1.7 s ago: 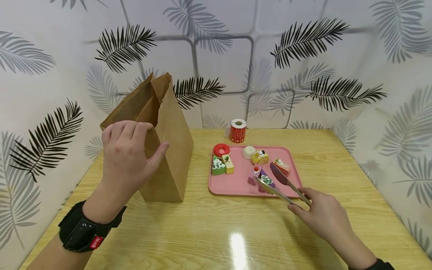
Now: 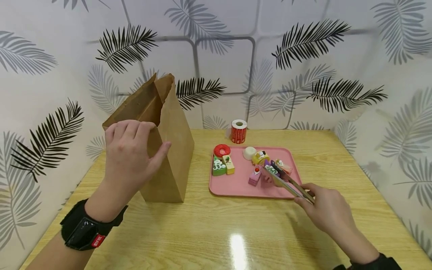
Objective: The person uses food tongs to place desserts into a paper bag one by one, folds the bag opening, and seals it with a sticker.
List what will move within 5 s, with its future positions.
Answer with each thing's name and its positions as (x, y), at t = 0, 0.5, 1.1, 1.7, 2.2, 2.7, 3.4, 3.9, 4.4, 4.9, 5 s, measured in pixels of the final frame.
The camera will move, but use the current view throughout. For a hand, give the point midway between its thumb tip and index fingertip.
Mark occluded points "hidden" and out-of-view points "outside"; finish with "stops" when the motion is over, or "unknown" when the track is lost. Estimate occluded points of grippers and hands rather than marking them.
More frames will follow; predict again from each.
metal food tongs: (289, 183) (279, 173) (266, 163) (255, 154) (243, 143) (223, 126) (193, 109) (172, 107) (166, 109) (169, 109) (172, 108)
purple triangular toy cake slice: (271, 170) (261, 161) (247, 151) (235, 140) (223, 130) (201, 112) (168, 93) (148, 93) (143, 96) hidden hidden
right hand: (291, 189) (284, 180) (272, 171) (261, 162) (252, 154) (235, 139) (208, 124) (191, 123) (187, 124) (191, 123) (194, 122)

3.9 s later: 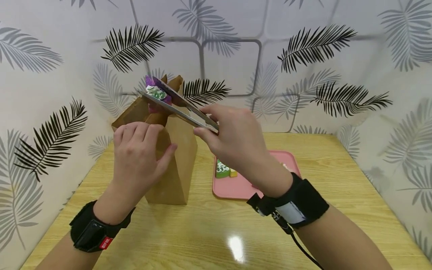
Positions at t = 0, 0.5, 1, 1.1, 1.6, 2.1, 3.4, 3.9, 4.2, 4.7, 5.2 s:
metal food tongs: (181, 106) (175, 109) (178, 109) (181, 107) (212, 109) (234, 118) (260, 146) (264, 155) (267, 161) (271, 172) (277, 181)
right hand: (199, 123) (195, 125) (199, 123) (202, 123) (227, 123) (245, 133) (267, 158) (271, 163) (273, 170) (278, 178) (283, 187)

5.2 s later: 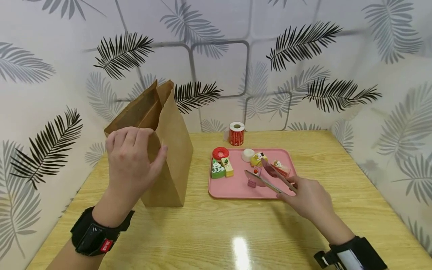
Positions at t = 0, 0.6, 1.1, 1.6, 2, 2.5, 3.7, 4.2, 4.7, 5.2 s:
metal food tongs: (271, 178) (269, 183) (272, 179) (274, 164) (272, 158) (264, 150) (231, 123) (217, 116) (192, 107) (170, 108)
pink toy cake with a cherry: (254, 178) (254, 178) (255, 171) (257, 155) (254, 148) (246, 140) (209, 111) (192, 101) (166, 91) (143, 94)
right hand: (277, 184) (274, 188) (277, 184) (279, 171) (278, 165) (269, 158) (241, 134) (229, 130) (207, 122) (188, 121)

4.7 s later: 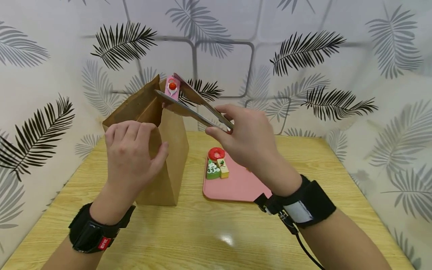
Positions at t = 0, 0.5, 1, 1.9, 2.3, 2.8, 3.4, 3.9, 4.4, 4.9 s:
metal food tongs: (196, 106) (173, 105) (163, 112) (209, 107) (230, 116) (254, 127) (273, 139) (282, 152) (288, 165) (287, 173)
pink toy cake with a cherry: (172, 89) (148, 90) (142, 100) hidden hidden hidden hidden hidden hidden hidden
right hand: (211, 123) (191, 120) (185, 124) (223, 123) (241, 129) (261, 138) (277, 150) (286, 161) (290, 172) (289, 180)

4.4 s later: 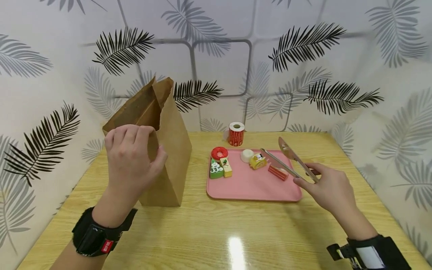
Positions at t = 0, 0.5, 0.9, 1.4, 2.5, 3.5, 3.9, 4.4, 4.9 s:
metal food tongs: (290, 161) (290, 170) (292, 174) (294, 175) (298, 173) (293, 165) (285, 161) (273, 152) (259, 144)
red layered toy cake slice: (279, 171) (279, 171) (279, 171) (279, 171) (281, 164) (272, 155) (262, 150) (249, 140) (233, 131)
right hand: (293, 169) (293, 177) (294, 181) (296, 180) (300, 179) (294, 172) (288, 168) (277, 160) (265, 153)

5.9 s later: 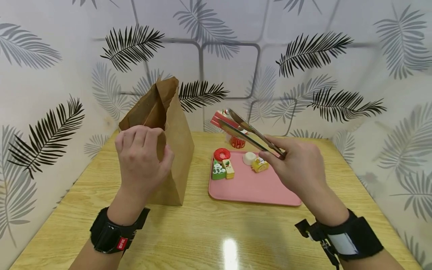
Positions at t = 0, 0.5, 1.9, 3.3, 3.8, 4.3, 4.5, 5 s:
metal food tongs: (251, 134) (231, 122) (174, 112) (224, 101) (240, 118) (253, 131) (258, 134) (268, 141)
red layered toy cake slice: (223, 121) (204, 107) (140, 99) hidden hidden hidden hidden hidden
right hand: (259, 144) (243, 134) (190, 124) (234, 117) (252, 131) (263, 141) (266, 144) (275, 150)

